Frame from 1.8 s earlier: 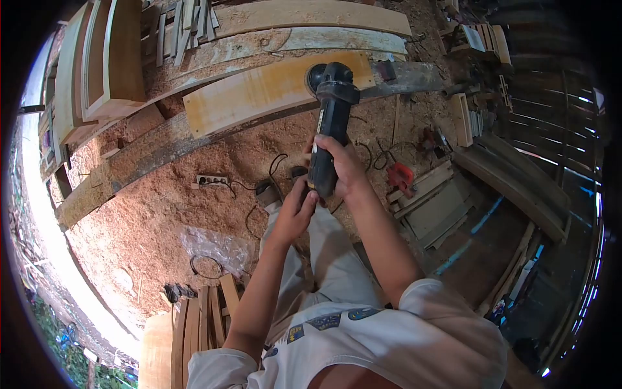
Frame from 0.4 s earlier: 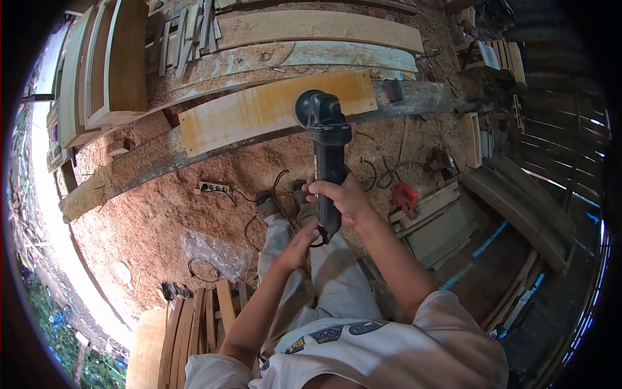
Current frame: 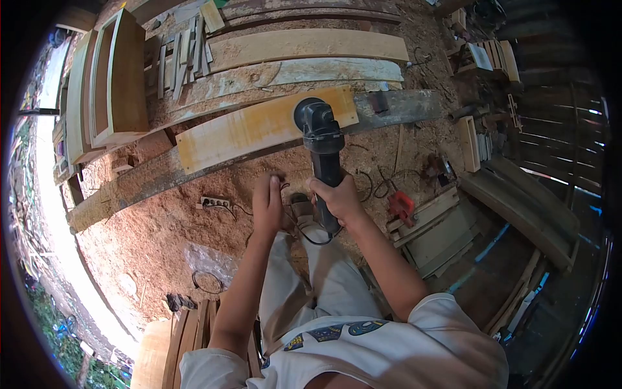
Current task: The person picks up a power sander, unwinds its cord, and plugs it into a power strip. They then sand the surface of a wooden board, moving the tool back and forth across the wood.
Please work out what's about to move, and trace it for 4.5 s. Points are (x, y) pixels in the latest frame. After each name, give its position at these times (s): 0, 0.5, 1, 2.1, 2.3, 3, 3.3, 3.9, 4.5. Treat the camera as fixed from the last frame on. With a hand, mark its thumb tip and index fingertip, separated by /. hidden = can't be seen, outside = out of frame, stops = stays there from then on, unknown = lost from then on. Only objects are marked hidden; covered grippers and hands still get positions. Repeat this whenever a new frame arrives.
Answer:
black corded power sander: (325, 156) (348, 146) (347, 142) (338, 135) (338, 134) (341, 127) (344, 133) (338, 127) (348, 133)
left hand: (276, 181)/(281, 177) (278, 99)/(264, 83) (264, 99)/(246, 87) unknown
right hand: (310, 181)/(314, 183) (335, 167)/(339, 169) (334, 163)/(340, 162) (327, 157)/(332, 161) (327, 157)/(332, 159) (328, 150)/(333, 153) (331, 153)/(335, 159) (326, 150)/(331, 155) (336, 154)/(339, 158)

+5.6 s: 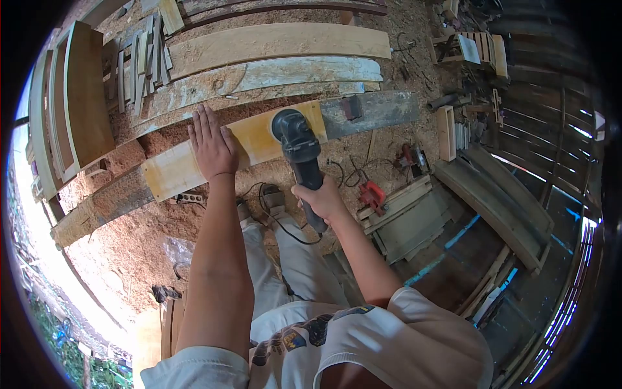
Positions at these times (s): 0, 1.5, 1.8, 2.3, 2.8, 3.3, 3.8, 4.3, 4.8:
black corded power sander: (304, 162) (273, 175) (296, 166) (303, 165) (286, 166) (266, 172) (254, 175) (265, 170) (280, 171)
left hand: (223, 127)/(208, 106) (175, 142)/(157, 126) unknown
right hand: (296, 189)/(301, 189) (267, 202)/(272, 203) (280, 193)/(285, 194) (284, 191)/(289, 193) (272, 193)/(278, 195) (256, 198)/(262, 200) (246, 202)/(254, 204) (251, 198)/(257, 197) (260, 197)/(265, 199)

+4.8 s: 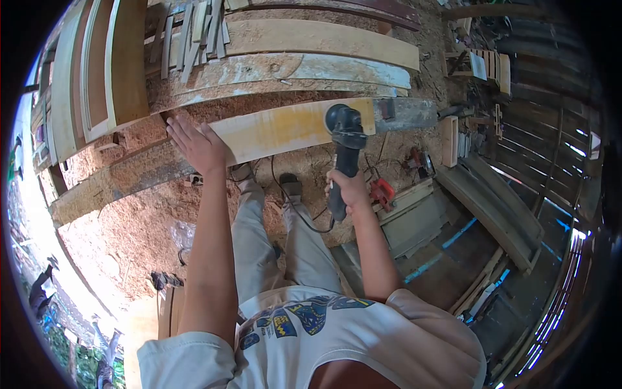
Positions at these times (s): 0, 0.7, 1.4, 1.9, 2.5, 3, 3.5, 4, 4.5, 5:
black corded power sander: (348, 152) (317, 156) (278, 162) (302, 165) (311, 172) (324, 165) (320, 161) (313, 160) (324, 158) (340, 160)
left hand: (210, 121)/(186, 111) (192, 125)/(189, 125) (189, 125)/(188, 117) (190, 125)/(183, 118) (190, 125)/(182, 119) (190, 125)/(181, 120) (189, 126)/(178, 121) (283, 213)/(282, 201) (337, 223)/(329, 203) (352, 220)/(344, 208)
right hand: (327, 173)/(329, 176) (299, 179)/(302, 181) (267, 187)/(272, 187) (283, 190)/(288, 191) (293, 197)/(296, 196) (302, 189)/(305, 191) (299, 186)/(302, 187) (301, 184)/(304, 185) (317, 185)/(319, 183) (330, 188)/(331, 185)

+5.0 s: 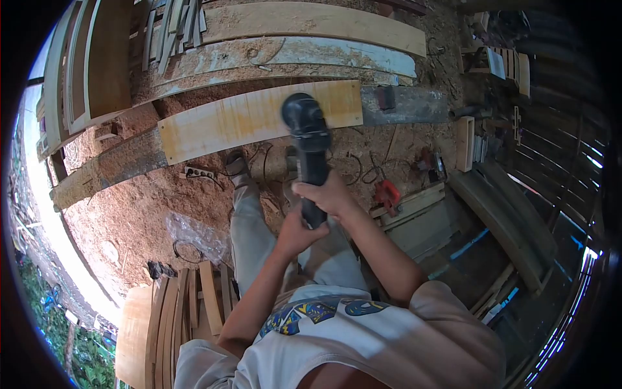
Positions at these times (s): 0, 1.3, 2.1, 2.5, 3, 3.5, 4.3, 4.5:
black corded power sander: (312, 154) (343, 144) (319, 141) (318, 143) (319, 144) (283, 151) (186, 177) (202, 164)
left hand: (325, 227)/(317, 212) (357, 216)/(346, 201) (353, 212)/(343, 199) (352, 216)/(338, 200) (342, 220)/(329, 203) (311, 230)/(297, 209) (228, 241)/(224, 221) (236, 240)/(230, 218)
right hand: (294, 187)/(300, 184) (329, 173)/(334, 174) (325, 169)/(330, 165) (315, 172)/(322, 172) (301, 179)/(309, 177) (262, 191)/(270, 189) (185, 207)/(192, 196) (189, 202)/(197, 201)

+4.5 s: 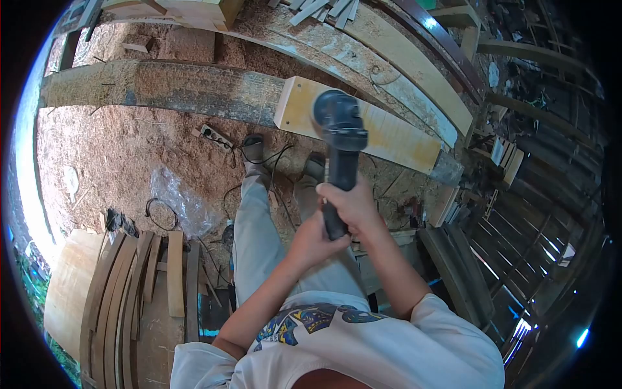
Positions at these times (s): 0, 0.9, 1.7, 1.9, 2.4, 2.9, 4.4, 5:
black corded power sander: (344, 155) (320, 153) (313, 154) (326, 161) (341, 159) (346, 164) (344, 150) (356, 129)
left hand: (347, 239)/(336, 215) (338, 237)/(327, 213) (331, 241)/(323, 221) (335, 245)/(328, 227) (343, 243)/(335, 224) (343, 245)/(336, 225) (384, 221)/(366, 200) (415, 186)/(395, 174)
right hand: (321, 187)/(327, 189) (303, 186)/(312, 180) (299, 190)/(307, 184) (306, 193)/(313, 187) (316, 192)/(323, 186) (319, 196)/(325, 191) (338, 189)/(343, 178) (366, 169)/(366, 159)

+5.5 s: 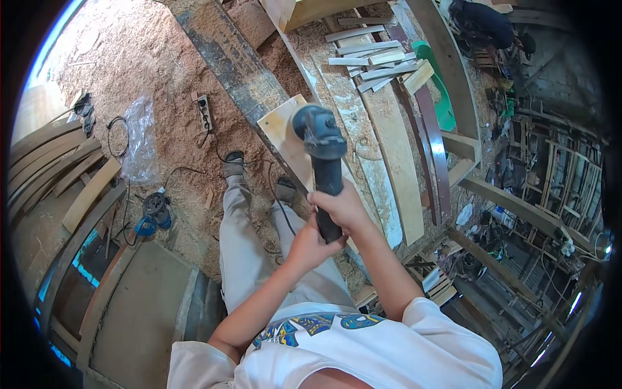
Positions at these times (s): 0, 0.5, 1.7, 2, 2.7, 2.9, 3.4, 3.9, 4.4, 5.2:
black corded power sander: (327, 163) (314, 188) (299, 164) (325, 187) (313, 186) (327, 211) (302, 199) (326, 254) (339, 263) (326, 243)
left hand: (344, 240)/(331, 220) (343, 253)/(331, 233) (335, 234)/(323, 218) (348, 253)/(335, 234) (322, 260)/(313, 239) (318, 278)/(312, 252) (277, 269)/(279, 247) (288, 301)/(291, 278) (282, 263)/(293, 249) (299, 163)/(309, 133)
right hand: (311, 197)/(316, 192) (303, 219)/(310, 210) (291, 204)/(298, 196) (310, 219)/(317, 212) (298, 220)/(305, 215) (303, 233)/(310, 227) (277, 217)/(283, 218) (305, 261)/(304, 263) (313, 269)/(314, 268) (299, 250)/(302, 250)

